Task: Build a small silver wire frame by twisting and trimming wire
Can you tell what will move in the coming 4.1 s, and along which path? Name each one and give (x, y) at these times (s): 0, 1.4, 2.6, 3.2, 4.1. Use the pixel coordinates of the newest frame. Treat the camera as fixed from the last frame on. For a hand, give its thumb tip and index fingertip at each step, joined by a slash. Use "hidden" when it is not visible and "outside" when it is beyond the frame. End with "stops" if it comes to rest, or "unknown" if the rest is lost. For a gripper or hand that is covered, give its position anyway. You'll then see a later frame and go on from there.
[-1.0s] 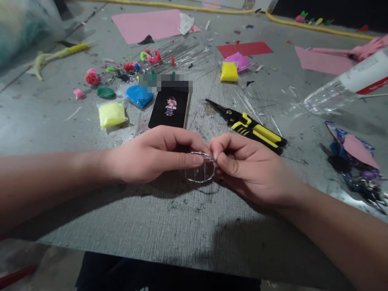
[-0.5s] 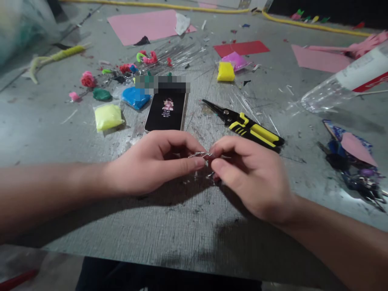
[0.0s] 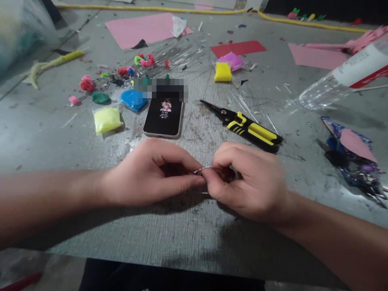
silver wire frame: (203, 174) hidden (201, 164) (199, 169) (198, 169)
left hand: (201, 181)/(203, 184) (198, 179)/(213, 191) (201, 164)/(198, 167) (201, 163)/(201, 167) (200, 161)/(196, 165)
right hand: (203, 173)/(218, 183) (203, 178)/(231, 192) (207, 160)/(202, 159) (202, 158)/(202, 162) (201, 159)/(199, 157)

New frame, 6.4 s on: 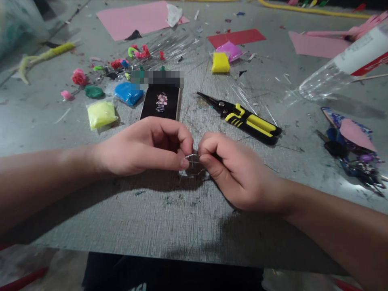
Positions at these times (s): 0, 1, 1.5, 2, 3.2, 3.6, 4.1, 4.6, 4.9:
silver wire frame: (193, 166) (197, 157) (197, 156) (196, 158) (198, 161) (197, 163) (197, 164) (198, 158) (191, 163)
left hand: (190, 169)/(186, 158) (194, 154)/(192, 150) (195, 151)/(192, 154) (199, 164)/(191, 160) (197, 163)/(196, 160) (196, 167)/(195, 163) (193, 169)/(194, 165) (194, 158)/(195, 158) (192, 159)/(191, 164)
right hand: (197, 160)/(208, 169) (206, 150)/(212, 162) (204, 148)/(211, 159) (202, 152)/(212, 162) (201, 157)/(199, 152) (201, 159)/(203, 167) (202, 155)/(201, 163) (203, 145)/(202, 156) (198, 158)/(200, 163)

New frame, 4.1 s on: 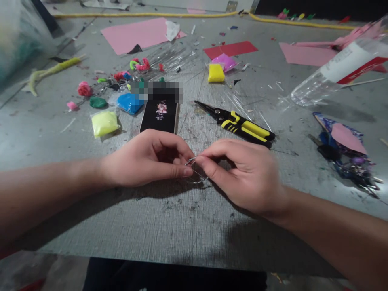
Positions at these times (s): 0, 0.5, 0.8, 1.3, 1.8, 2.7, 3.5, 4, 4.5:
silver wire frame: (196, 170) (196, 164) (190, 169) (190, 170) (188, 168) (175, 146) (173, 138) stops
black and yellow snips: (235, 124) (235, 124) (235, 124) (235, 124) (235, 124) (240, 106) (259, 99) (237, 110) (229, 114)
left hand: (192, 174)/(192, 170) (192, 163)/(194, 163) (191, 165)/(190, 169) (189, 167)/(185, 171) (192, 165)/(189, 171) (184, 141)/(181, 137) (181, 131)/(173, 131) stops
right hand: (199, 161)/(199, 168) (200, 151)/(200, 161) (196, 163)/(198, 168) (193, 169)/(198, 167) (195, 163)/(196, 168) (236, 111)/(247, 116) (228, 134)/(231, 124) (223, 132)/(219, 132) (216, 138)/(234, 141)

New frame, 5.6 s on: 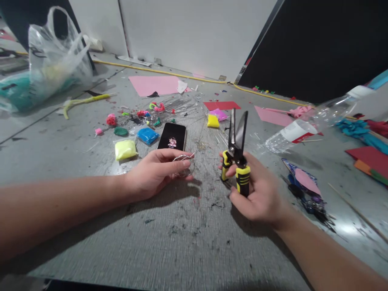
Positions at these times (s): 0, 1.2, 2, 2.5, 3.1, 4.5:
silver wire frame: (184, 162) (180, 169) (178, 174) (178, 172) (183, 173) (185, 171)
black and yellow snips: (236, 158) (226, 174) (222, 176) (221, 175) (222, 172) (227, 174)
left hand: (194, 163)/(192, 156) (181, 169)/(182, 163) (187, 162)/(190, 167) (184, 162)/(188, 165) (187, 158)/(194, 169) (191, 159)/(198, 167)
right hand: (231, 189)/(230, 178) (230, 182)/(233, 184) (227, 184)/(239, 189) (230, 180)/(234, 185) (230, 174)/(221, 160) (228, 175)/(224, 165)

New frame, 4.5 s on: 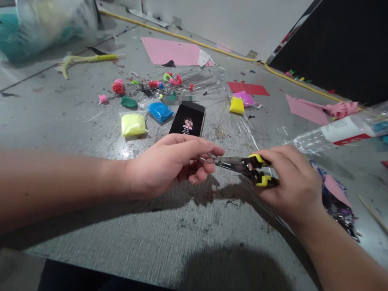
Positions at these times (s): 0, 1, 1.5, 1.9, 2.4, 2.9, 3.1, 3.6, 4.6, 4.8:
silver wire frame: (204, 158) (220, 171) (215, 183) (209, 199) (207, 188) (207, 169) (207, 170) (207, 164) (208, 152) (206, 161)
black and yellow snips: (252, 168) (262, 173) (254, 183) (250, 195) (250, 199) (253, 198) (264, 200) (238, 159) (269, 164) (258, 155)
left hand: (214, 144)/(223, 156) (220, 170)/(234, 162) (225, 183)/(236, 193) (224, 203)/(237, 212) (221, 187)/(247, 209) (232, 187)/(219, 193) (234, 189)/(223, 188) (213, 167)/(233, 166) (217, 156)/(219, 150) (217, 164)/(211, 164)
right hand: (251, 169)/(250, 158) (253, 171)/(252, 162) (245, 177)/(242, 168) (241, 191)/(237, 180) (242, 204)/(236, 196) (236, 200)/(238, 199) (237, 193)/(245, 198) (227, 168)/(241, 155) (260, 167)/(273, 175) (251, 174)/(257, 162)

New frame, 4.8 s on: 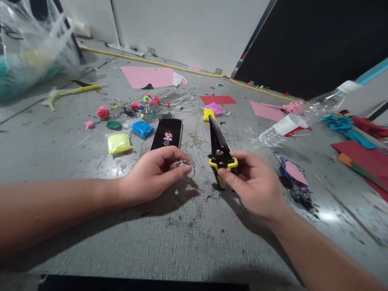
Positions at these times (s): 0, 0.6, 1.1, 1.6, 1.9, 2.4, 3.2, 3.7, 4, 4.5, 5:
silver wire frame: (182, 167) (184, 168) (183, 165) (179, 159) (177, 158) (180, 161) stops
black and yellow snips: (221, 156) (218, 148) (227, 151) (222, 163) (219, 163) (221, 161) (222, 163) (223, 163) (223, 165) (224, 165) (220, 163)
left hand: (190, 167)/(187, 168) (189, 167)/(186, 169) (188, 166)/(186, 168) (186, 160)/(187, 162) (185, 161)/(187, 162) (189, 164)/(184, 169) stops
right hand: (218, 171)/(222, 161) (219, 171)/(218, 163) (217, 174)/(220, 173) (221, 175)/(221, 176) (228, 171)/(225, 170) (227, 167)/(229, 169) (221, 170)/(230, 172) (221, 172)/(232, 173) (220, 174)/(231, 175) (225, 171)/(231, 175) (221, 170)/(221, 168)

